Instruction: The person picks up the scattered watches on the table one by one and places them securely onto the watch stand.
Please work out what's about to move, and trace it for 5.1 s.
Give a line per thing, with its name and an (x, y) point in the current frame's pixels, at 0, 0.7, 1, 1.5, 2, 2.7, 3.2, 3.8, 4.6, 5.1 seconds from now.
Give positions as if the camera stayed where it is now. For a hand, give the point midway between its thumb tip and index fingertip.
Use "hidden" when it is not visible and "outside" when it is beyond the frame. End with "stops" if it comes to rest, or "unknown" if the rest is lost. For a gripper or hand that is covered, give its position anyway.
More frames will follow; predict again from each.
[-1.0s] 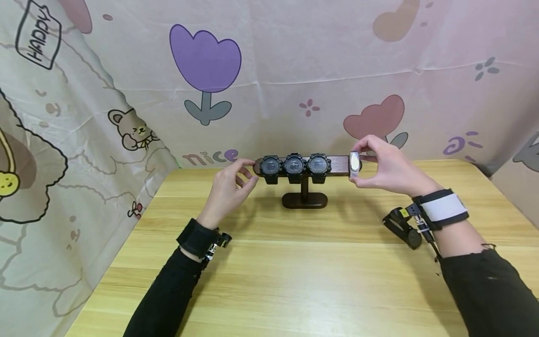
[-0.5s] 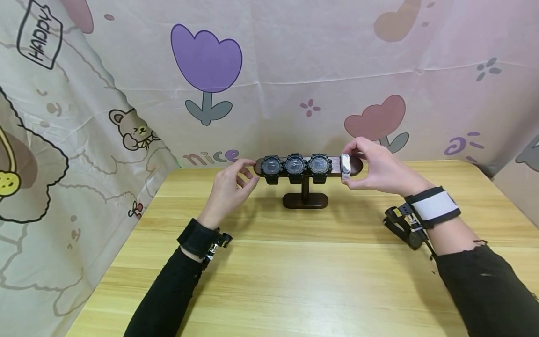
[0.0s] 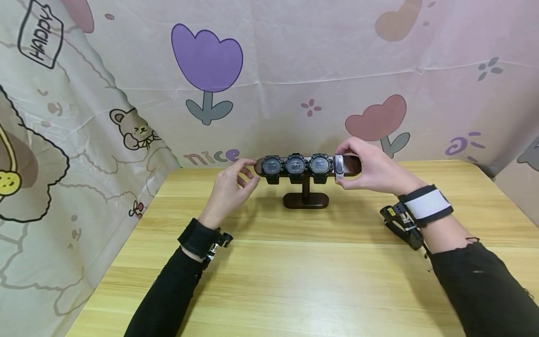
black round analog watch: (408, 234) (408, 234) (408, 234) (408, 234) (408, 234) (407, 231) (406, 231) (404, 227) (378, 218) (349, 211)
left hand: (260, 172) (261, 172) (260, 172) (254, 166) (272, 174) (289, 186) (292, 191) (301, 199) (312, 212) (323, 221)
right hand: (345, 170) (342, 170) (345, 168) (372, 177) (400, 208) (415, 239) (412, 239) (412, 232) (385, 220) (358, 212)

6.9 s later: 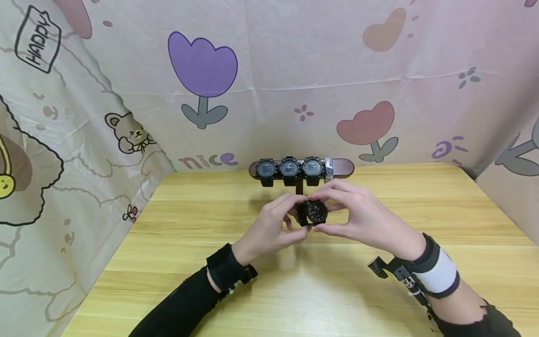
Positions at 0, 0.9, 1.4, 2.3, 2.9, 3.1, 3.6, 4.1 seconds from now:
black round analog watch: (313, 212) (314, 213) (313, 213) (335, 194) (361, 175) (362, 172) (366, 165) (349, 165)
left hand: (314, 217) (318, 222) (320, 223) (280, 190) (245, 169) (245, 170) (250, 173) (253, 173)
right hand: (319, 216) (314, 218) (312, 218) (337, 196) (364, 177) (367, 174) (370, 166) (352, 166)

